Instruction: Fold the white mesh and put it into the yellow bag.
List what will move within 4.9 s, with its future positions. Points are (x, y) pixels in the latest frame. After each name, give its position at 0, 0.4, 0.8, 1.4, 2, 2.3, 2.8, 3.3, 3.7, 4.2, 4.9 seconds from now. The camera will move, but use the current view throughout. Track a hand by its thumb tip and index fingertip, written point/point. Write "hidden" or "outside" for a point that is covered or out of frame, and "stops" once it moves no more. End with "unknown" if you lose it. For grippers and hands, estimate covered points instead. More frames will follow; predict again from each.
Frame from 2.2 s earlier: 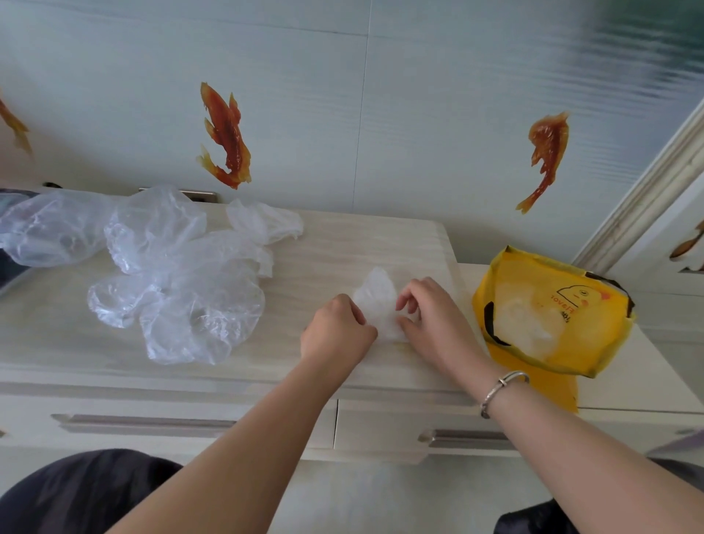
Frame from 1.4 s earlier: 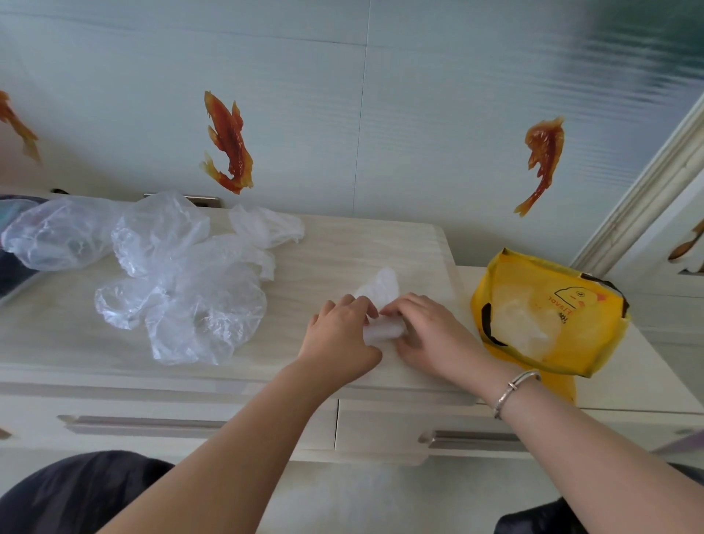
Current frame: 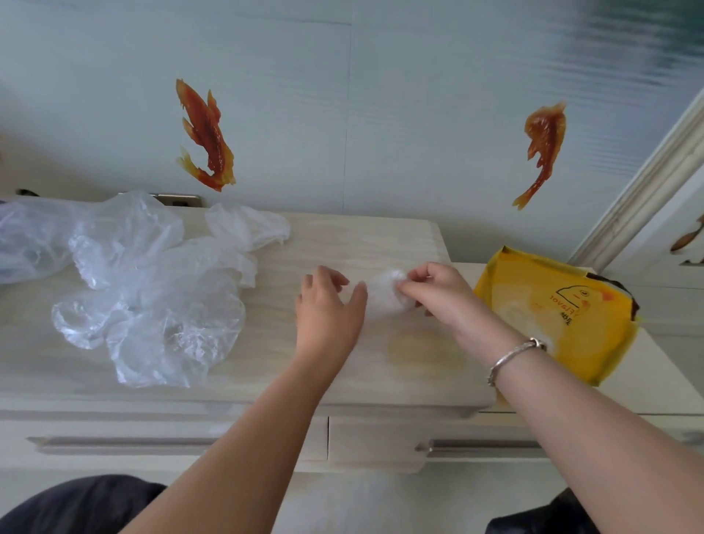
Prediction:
translucent white plastic cover: (385, 295) (459, 301) (523, 311) (518, 325) (531, 313) (536, 307) stops
translucent white plastic cover: (185, 334) (185, 334) (185, 334) (185, 334) (185, 334) (185, 334) (185, 334) (317, 291) (366, 267) (376, 251) (377, 315)
left hand: (362, 278)/(346, 281) (442, 287)/(434, 274) (503, 284)/(497, 283) (504, 294)/(508, 313) (400, 286)/(423, 290) (262, 286)/(295, 273) (157, 311)/(193, 285) (340, 266)/(321, 240) (342, 244)/(361, 249) (311, 212)/(310, 240) (377, 250)/(374, 269)
right hand: (401, 280)/(406, 280) (488, 304)/(498, 281) (567, 314)/(538, 309) (537, 312)/(532, 314) (472, 302)/(458, 297) (348, 315)/(332, 316) (237, 322)/(218, 319) (355, 258)/(341, 240) (406, 227)/(397, 233) (425, 215)/(417, 250) (421, 215)/(389, 249)

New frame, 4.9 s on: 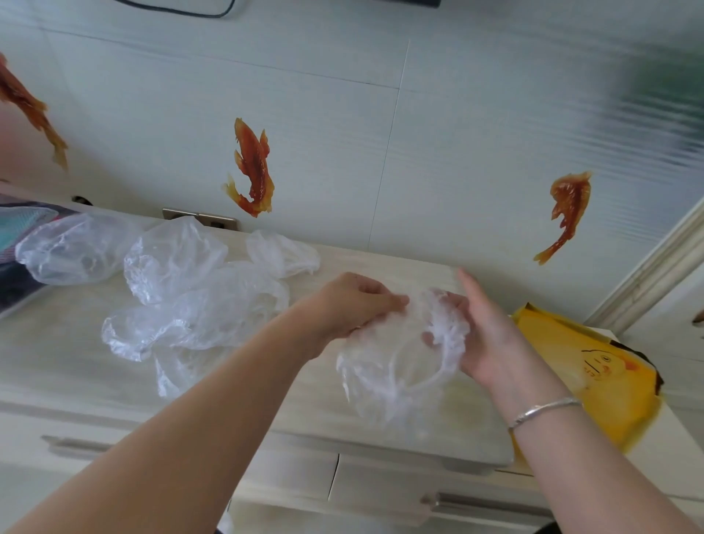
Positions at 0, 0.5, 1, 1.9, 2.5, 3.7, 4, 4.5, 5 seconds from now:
translucent white plastic cover: (401, 358) (388, 303) (413, 302) (370, 351) (370, 361) (369, 358) (367, 346) (367, 343) (373, 346)
left hand: (410, 296)/(405, 314) (341, 244)/(346, 276) (353, 250)/(354, 271) (362, 340)/(363, 301) (365, 341)/(358, 305) (347, 398)/(347, 360) (373, 408)/(347, 355) (321, 327)/(317, 352) (330, 347)/(353, 321)
right hand: (452, 267)/(419, 295) (420, 279)/(415, 293) (473, 258)/(468, 290) (385, 339)/(386, 309) (395, 335)/(397, 303) (411, 395)/(382, 364) (401, 355)/(394, 371) (407, 329)/(414, 348) (402, 333)/(410, 330)

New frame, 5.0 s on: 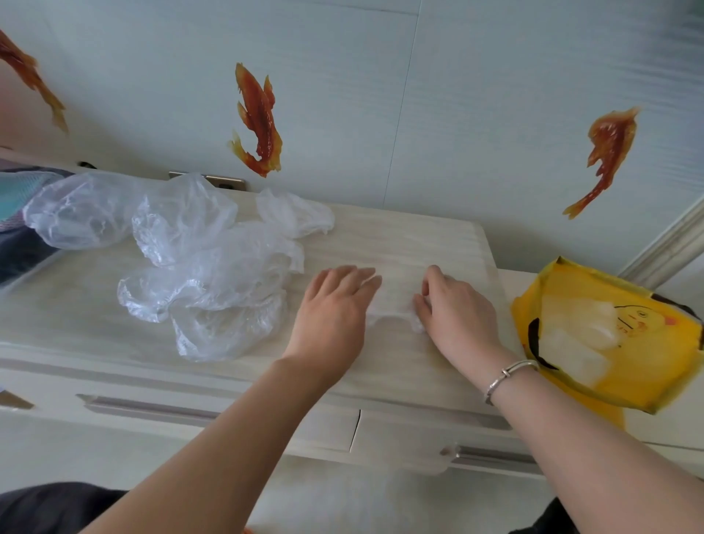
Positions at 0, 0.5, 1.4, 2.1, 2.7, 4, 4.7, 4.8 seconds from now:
translucent white plastic cover: (393, 305) (379, 308) (371, 311) (426, 325) (426, 323) (431, 312) (427, 321) (427, 321)
left hand: (349, 306)/(371, 279) (367, 310)/(366, 275) (326, 317)/(321, 316) (399, 364)/(410, 333) (402, 331)/(401, 332) (426, 331)/(427, 295) (413, 324)/(439, 325) (412, 323)/(437, 325)
right hand: (423, 291)/(432, 287) (389, 311)/(390, 276) (415, 325)/(401, 302) (443, 342)/(433, 353) (446, 327)/(454, 321) (441, 327)/(446, 291) (426, 302)/(428, 295) (427, 302)/(427, 290)

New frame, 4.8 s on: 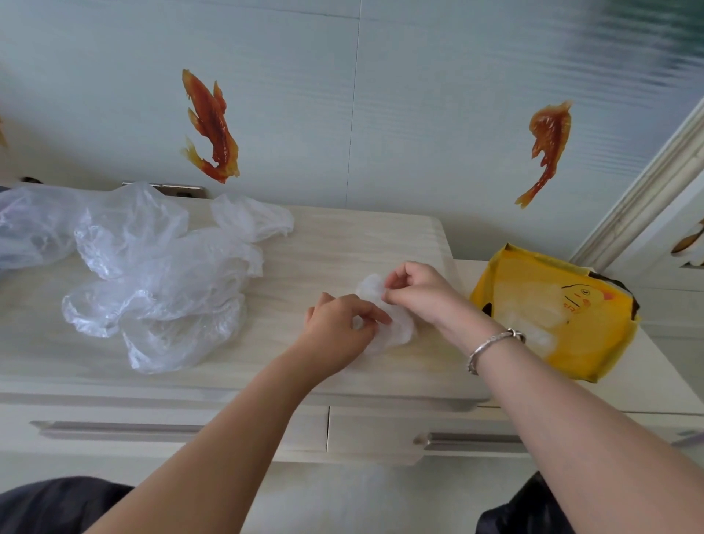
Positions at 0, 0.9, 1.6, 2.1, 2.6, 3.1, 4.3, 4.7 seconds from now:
translucent white plastic cover: (385, 314) (390, 330) (401, 327) (391, 325) (376, 325) (400, 305) (518, 330) (524, 322)
left hand: (370, 317)/(394, 317) (380, 305)/(371, 311) (385, 313)/(392, 311) (376, 318)/(377, 308) (324, 315)/(353, 300) (385, 295)/(384, 293) (494, 295)/(499, 305) (420, 282)/(438, 287)
right hand: (385, 295)/(384, 284) (408, 308)/(400, 336) (408, 310)/(390, 323) (420, 360)/(392, 329) (410, 347)/(396, 335) (422, 300)/(414, 295) (531, 318)/(513, 310) (499, 285)/(484, 279)

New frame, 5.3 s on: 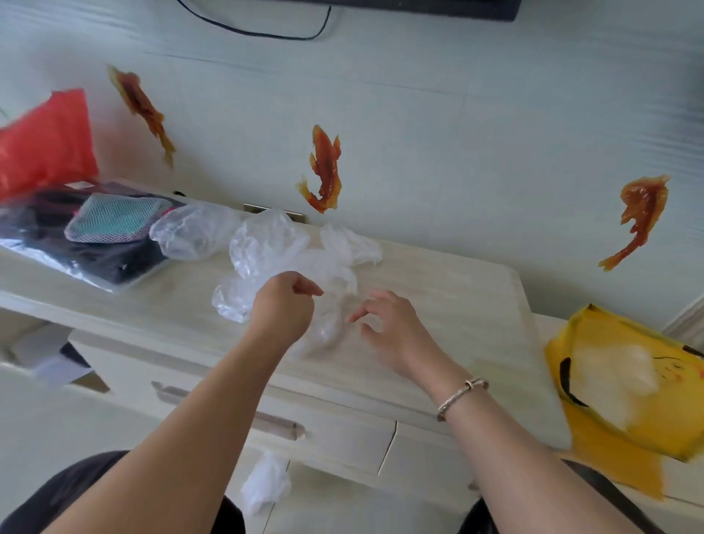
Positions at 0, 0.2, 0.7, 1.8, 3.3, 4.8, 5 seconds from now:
translucent white plastic cover: (323, 275) (323, 275) (319, 284) (461, 280) (434, 312) (448, 346) (443, 309)
left hand: (292, 299)/(320, 290) (280, 299)/(307, 288) (295, 301)/(308, 281) (447, 275)/(446, 278) (422, 232)/(421, 280) (455, 288)/(446, 304) (436, 274)/(431, 286)
right hand: (361, 325)/(344, 320) (340, 328)/(322, 317) (345, 304)/(338, 282) (494, 282)/(500, 275) (471, 282)/(486, 291) (470, 280)/(457, 293) (484, 266)/(454, 284)

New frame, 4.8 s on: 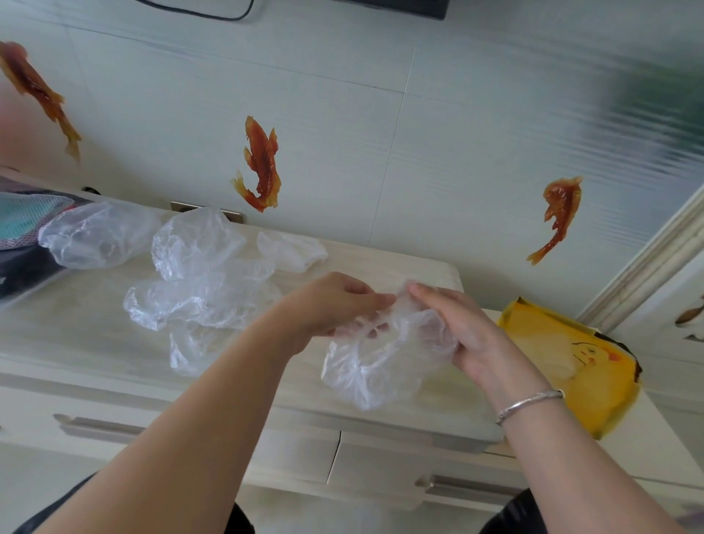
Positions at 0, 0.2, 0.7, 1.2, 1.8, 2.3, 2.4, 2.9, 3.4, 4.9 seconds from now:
translucent white plastic cover: (387, 352) (382, 314) (394, 313) (384, 347) (385, 349) (382, 347) (384, 345) (379, 348) (382, 342) (371, 320)
left hand: (393, 292)/(385, 308) (374, 277)/(370, 290) (365, 275)/(347, 292) (346, 313)/(332, 304) (386, 360)/(372, 308) (370, 396)/(361, 306) (374, 392)/(362, 307) (364, 341)/(363, 307) (357, 329)/(351, 335) (355, 324)/(338, 343)
right hand: (409, 283)/(397, 296) (421, 268)/(394, 286) (435, 294)/(421, 303) (418, 316)/(428, 305) (398, 339)/(397, 309) (397, 377)/(410, 315) (396, 376)/(411, 313) (392, 326)/(391, 294) (398, 324)/(392, 301) (405, 357)/(396, 336)

